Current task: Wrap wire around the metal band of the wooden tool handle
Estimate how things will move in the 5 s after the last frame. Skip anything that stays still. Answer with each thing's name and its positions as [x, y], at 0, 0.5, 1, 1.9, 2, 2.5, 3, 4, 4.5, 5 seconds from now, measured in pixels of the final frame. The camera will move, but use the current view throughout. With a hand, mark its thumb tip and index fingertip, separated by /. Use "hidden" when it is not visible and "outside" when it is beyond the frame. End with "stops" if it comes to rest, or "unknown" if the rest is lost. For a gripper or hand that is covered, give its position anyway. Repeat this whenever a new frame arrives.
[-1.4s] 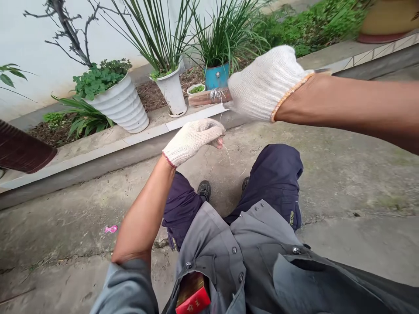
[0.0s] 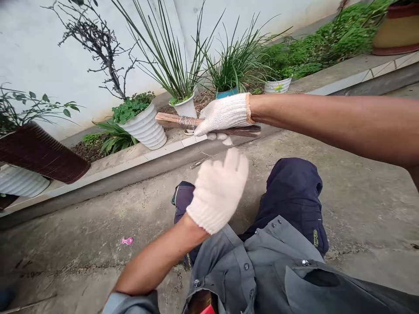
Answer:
wooden tool handle: [207, 126] [199, 127] [206, 122] [216, 138] [216, 140] [219, 144] [218, 149] [212, 155] [212, 155] [215, 118]
thin metal wire: [188, 125] [182, 130] [190, 123] [194, 144] [195, 145] [199, 150] [198, 153] [188, 156] [189, 156] [188, 147]
left hand: [232, 172]/[237, 168] [242, 159]/[251, 154] [241, 183]/[243, 193] [150, 210]/[165, 205] [148, 210]/[162, 206] [147, 218]/[160, 213] [132, 212]/[136, 195] [111, 209]/[89, 184] [139, 202]/[115, 179] [148, 242]/[154, 210]
right hand: [192, 140]/[205, 136] [188, 142]/[203, 137] [196, 134]/[208, 133] [203, 146]/[217, 147] [204, 148]/[216, 149] [205, 153]/[222, 156] [205, 157]/[220, 158] [200, 166]/[202, 161] [201, 166]/[212, 163] [204, 126]/[215, 130]

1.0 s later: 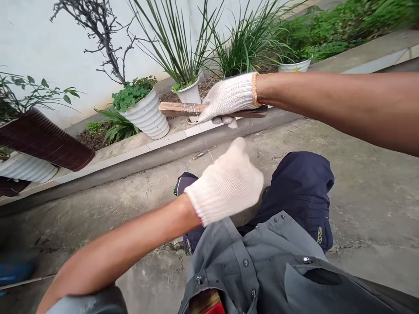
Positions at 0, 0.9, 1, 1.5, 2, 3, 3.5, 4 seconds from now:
wooden tool handle: [211, 110] [221, 128] [221, 130] [224, 135] [223, 141] [216, 148] [215, 147] [221, 106]
thin metal wire: [193, 112] [197, 135] [197, 136] [201, 142] [201, 145] [189, 148] [191, 148] [189, 139]
left hand: [247, 179]/[248, 190] [149, 204]/[165, 200] [147, 204]/[162, 200] [146, 212]/[159, 207] [130, 206]/[134, 189] [107, 203]/[83, 177] [139, 194]/[114, 171] [147, 237]/[154, 204]
right hand: [199, 124]/[212, 123] [206, 138]/[221, 139] [208, 140]/[221, 141] [208, 145]/[227, 149] [208, 150]/[225, 150] [202, 159]/[205, 154] [203, 159]/[215, 156] [208, 115]/[220, 119]

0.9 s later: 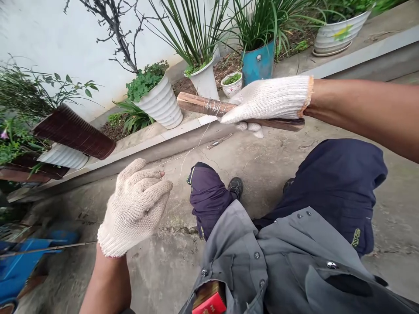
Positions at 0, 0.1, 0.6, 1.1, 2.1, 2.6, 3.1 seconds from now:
wooden tool handle: [237, 113] [237, 115] [241, 121] [239, 127] [231, 135] [230, 135] [238, 84]
thin metal wire: [209, 122] [209, 123] [214, 129] [213, 133] [200, 137] [203, 136] [200, 126]
left hand: [160, 194]/[176, 191] [159, 193]/[173, 191] [158, 201]/[170, 197] [142, 196]/[145, 179] [120, 193]/[97, 167] [152, 183]/[127, 161] [159, 225]/[165, 194]
right hand: [220, 124]/[237, 125] [222, 127]/[237, 127] [222, 132]/[243, 136] [221, 138]/[241, 138] [215, 149]/[218, 143] [216, 148]/[230, 145] [222, 97]/[236, 101]

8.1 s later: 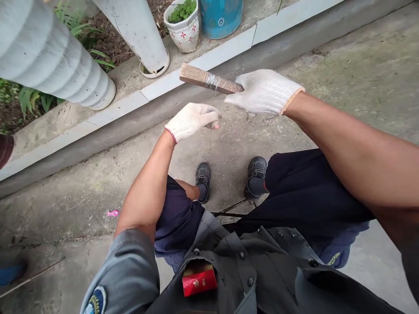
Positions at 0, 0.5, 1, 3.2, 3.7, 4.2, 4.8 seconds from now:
wooden tool handle: [230, 87] [221, 85] [242, 156] hidden [262, 162] [235, 124] [244, 124]
thin metal wire: [213, 84] [220, 85] [231, 162] [224, 118] [253, 168] [224, 128] [234, 126]
left hand: [218, 118]/[220, 124] [222, 132]/[226, 137] [211, 152]/[211, 156] [234, 145]/[227, 156] [223, 171]/[218, 174] [220, 162]/[216, 167] [239, 161]/[237, 171]
right hand: [226, 97]/[243, 102] [228, 113]/[234, 113] [254, 163]/[261, 160] unknown

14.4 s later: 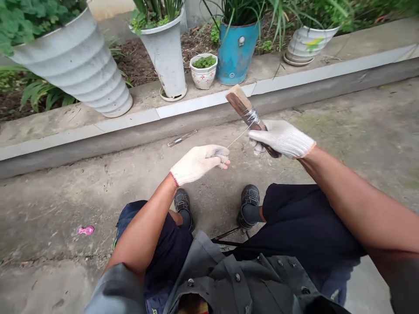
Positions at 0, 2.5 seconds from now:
thin metal wire: [249, 121] [240, 148]
left hand: [222, 160]/[228, 155] [196, 143]/[200, 142]

